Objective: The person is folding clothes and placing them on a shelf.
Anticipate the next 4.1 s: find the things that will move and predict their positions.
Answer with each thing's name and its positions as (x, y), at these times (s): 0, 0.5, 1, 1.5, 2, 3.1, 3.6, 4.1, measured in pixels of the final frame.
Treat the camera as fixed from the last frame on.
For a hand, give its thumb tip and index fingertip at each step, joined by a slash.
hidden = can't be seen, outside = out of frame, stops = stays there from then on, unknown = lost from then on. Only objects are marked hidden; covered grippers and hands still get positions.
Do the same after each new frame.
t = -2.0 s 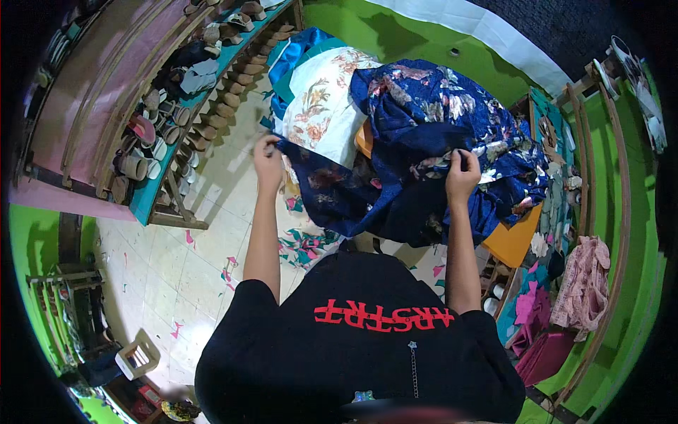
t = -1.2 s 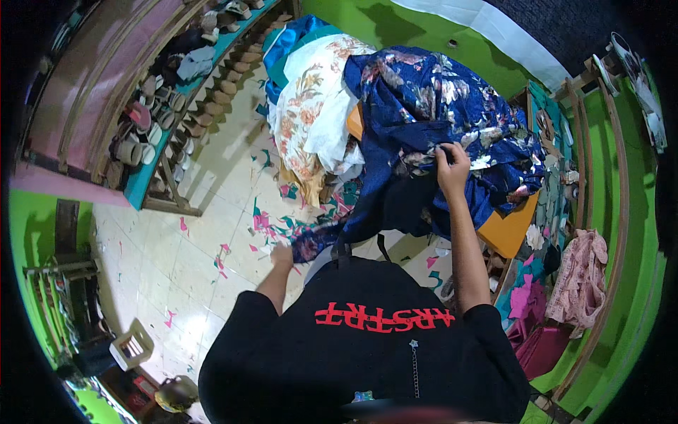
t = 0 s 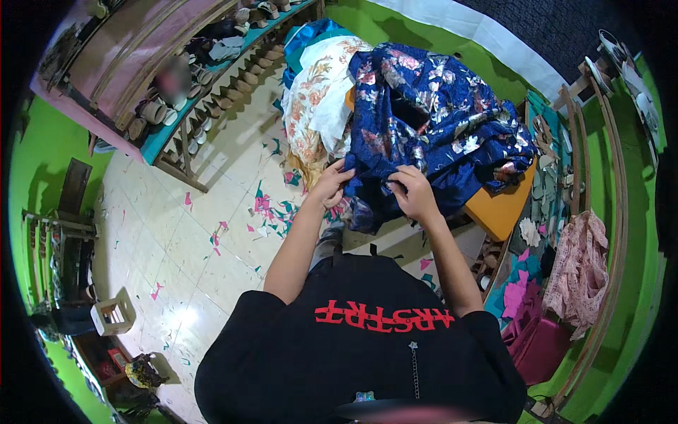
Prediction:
navy blue floral fabric: (434, 127) (437, 125) (435, 125) (432, 132) (407, 151) (407, 177) (397, 215) (411, 197)
left hand: (354, 173)/(358, 162) (360, 174)/(356, 164) (369, 179)/(369, 169) (319, 166)/(317, 163) (232, 151)/(232, 148) (253, 276)/(249, 268) (230, 271)/(226, 269) (318, 162)/(319, 156)
right hand: (394, 185)/(394, 180) (385, 187)/(386, 185) (380, 192)/(381, 189) (464, 199)/(465, 197) (544, 255)/(544, 256) (382, 331)/(387, 329) (334, 353)/(345, 346) (481, 259)/(479, 253)

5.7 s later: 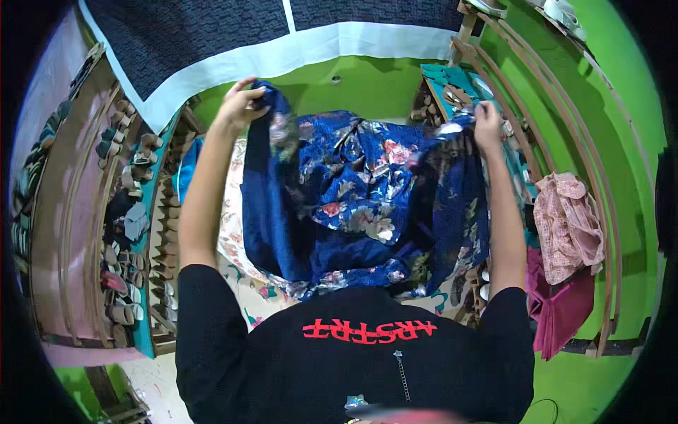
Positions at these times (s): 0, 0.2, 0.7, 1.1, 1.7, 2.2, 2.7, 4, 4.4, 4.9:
navy blue floral fabric: (366, 201) (362, 191) (362, 189) (364, 197) (369, 206) (367, 204) (370, 205) (351, 274) (358, 266) (351, 264)
left hand: (257, 91)/(252, 81) (263, 115)/(261, 103) (254, 193)/(255, 198) (304, 290)/(307, 274) (296, 247)/(298, 239) (319, 247)/(325, 220) (308, 250)/(309, 242) (296, 357)/(302, 322) (299, 349)/(301, 332) (331, 351)/(337, 352)
right hand: (484, 109)/(482, 109) (450, 134)/(447, 134) (408, 257)/(398, 224) (408, 283)/(407, 270) (396, 257)/(397, 235) (403, 252)/(400, 239) (393, 281)/(397, 265) (381, 350)/(379, 346) (376, 382)/(386, 372) (408, 308)/(410, 297)

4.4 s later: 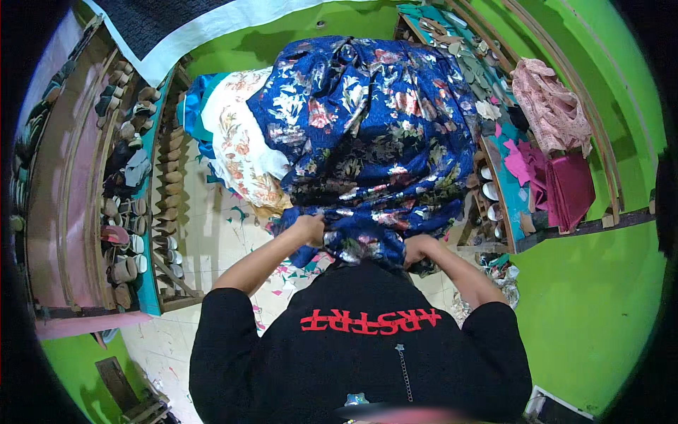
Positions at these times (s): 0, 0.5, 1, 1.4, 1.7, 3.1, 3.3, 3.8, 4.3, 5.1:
navy blue floral fabric: (367, 140) (362, 124) (368, 108) (368, 90) (368, 97) (369, 226) (366, 204) (368, 120) (376, 91) (370, 26)
left hand: (320, 245)/(319, 228) (357, 223)/(362, 226) (360, 175)/(369, 161) (353, 147)/(342, 126) (343, 154)/(338, 138) (318, 203)/(320, 188) (311, 164)/(315, 149) (288, 34)/(291, 9) (313, 35)/(321, 20) outside
right hand: (407, 269)/(414, 257) (422, 165)/(422, 155) (404, 138)/(396, 123) (393, 137)/(393, 124) (399, 145)/(397, 140) (415, 221)/(417, 197) (437, 173)/(437, 153) (484, 39)/(493, 17) (455, 38)/(452, 28) outside

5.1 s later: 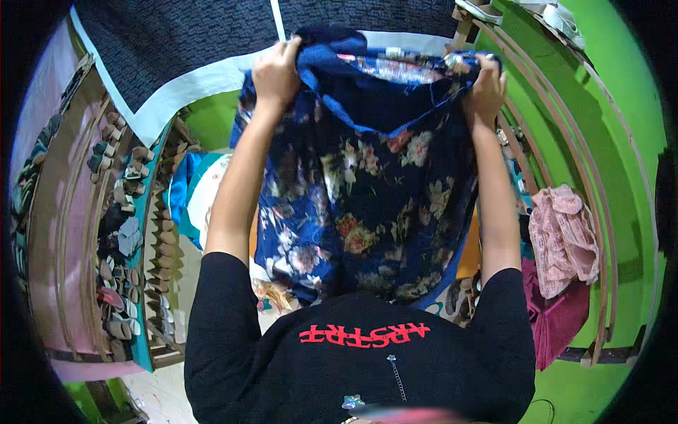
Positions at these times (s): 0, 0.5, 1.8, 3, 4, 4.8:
navy blue floral fabric: (363, 175) (353, 195) (366, 229) (359, 246) (345, 253) (326, 323)
left hand: (288, 57)/(298, 41) (301, 181)/(279, 162) (244, 241)/(241, 239) (247, 275)/(255, 270) (298, 250)/(293, 245) (305, 306)/(310, 298)
right hand: (469, 69)/(479, 57) (413, 159)/(417, 139) (483, 262)/(480, 269) (457, 290)/(451, 285) (379, 249)/(385, 235) (368, 339)/(373, 329)

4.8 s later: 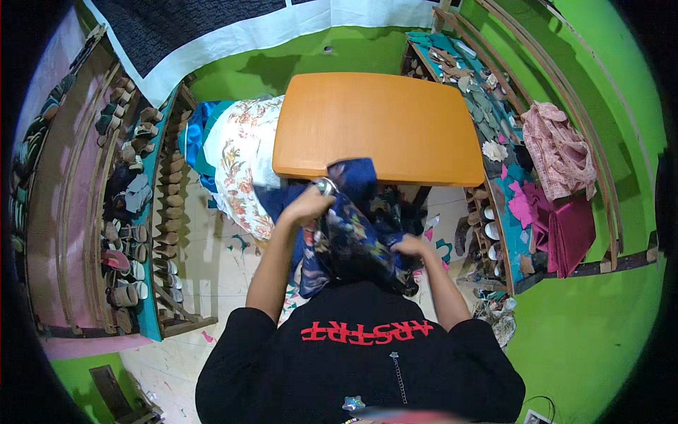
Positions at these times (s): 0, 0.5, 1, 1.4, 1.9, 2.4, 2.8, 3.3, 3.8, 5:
navy blue floral fabric: (350, 231) (363, 207) (357, 192) (351, 174) (344, 186) (349, 185) (344, 193) (342, 208) (341, 207) (343, 193)
left hand: (331, 202)/(335, 197) (231, 141)/(233, 141) (250, 121)/(243, 116) (219, 109)/(227, 116) (174, 121)/(188, 130) (182, 138)/(180, 132) (178, 144)/(176, 150) (210, 147)/(211, 162) (189, 163)/(186, 175) (162, 148)/(158, 151)
right hand: (391, 251)/(393, 244) (507, 167)/(507, 165) (479, 139)/(490, 124) (478, 129)/(471, 137) (508, 136)/(501, 143) (525, 126)/(530, 123) (514, 129)/(506, 130) (461, 183)/(458, 186) (485, 154)/(481, 158) (540, 153)/(542, 154)

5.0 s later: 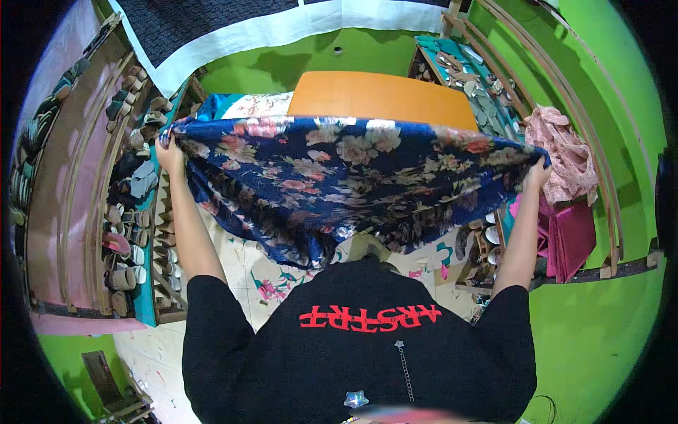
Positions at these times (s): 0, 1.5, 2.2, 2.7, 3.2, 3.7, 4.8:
navy blue floral fabric: (344, 182) (358, 165) (387, 152) (410, 151) (412, 151) (392, 133) (378, 97)
left hand: (171, 132)/(167, 134) (346, 20)/(364, 13) (360, 196)/(344, 159) (385, 257)/(387, 221) (307, 133)/(320, 124) (277, 42)/(280, 21) (281, 36)/(287, 24)
right hand: (542, 157)/(544, 158) (370, 91)/(374, 60) (440, 69)/(442, 62) (480, 79)/(483, 75) (525, 75)/(526, 77) (505, 110)/(504, 100) (437, 32)/(446, 21)

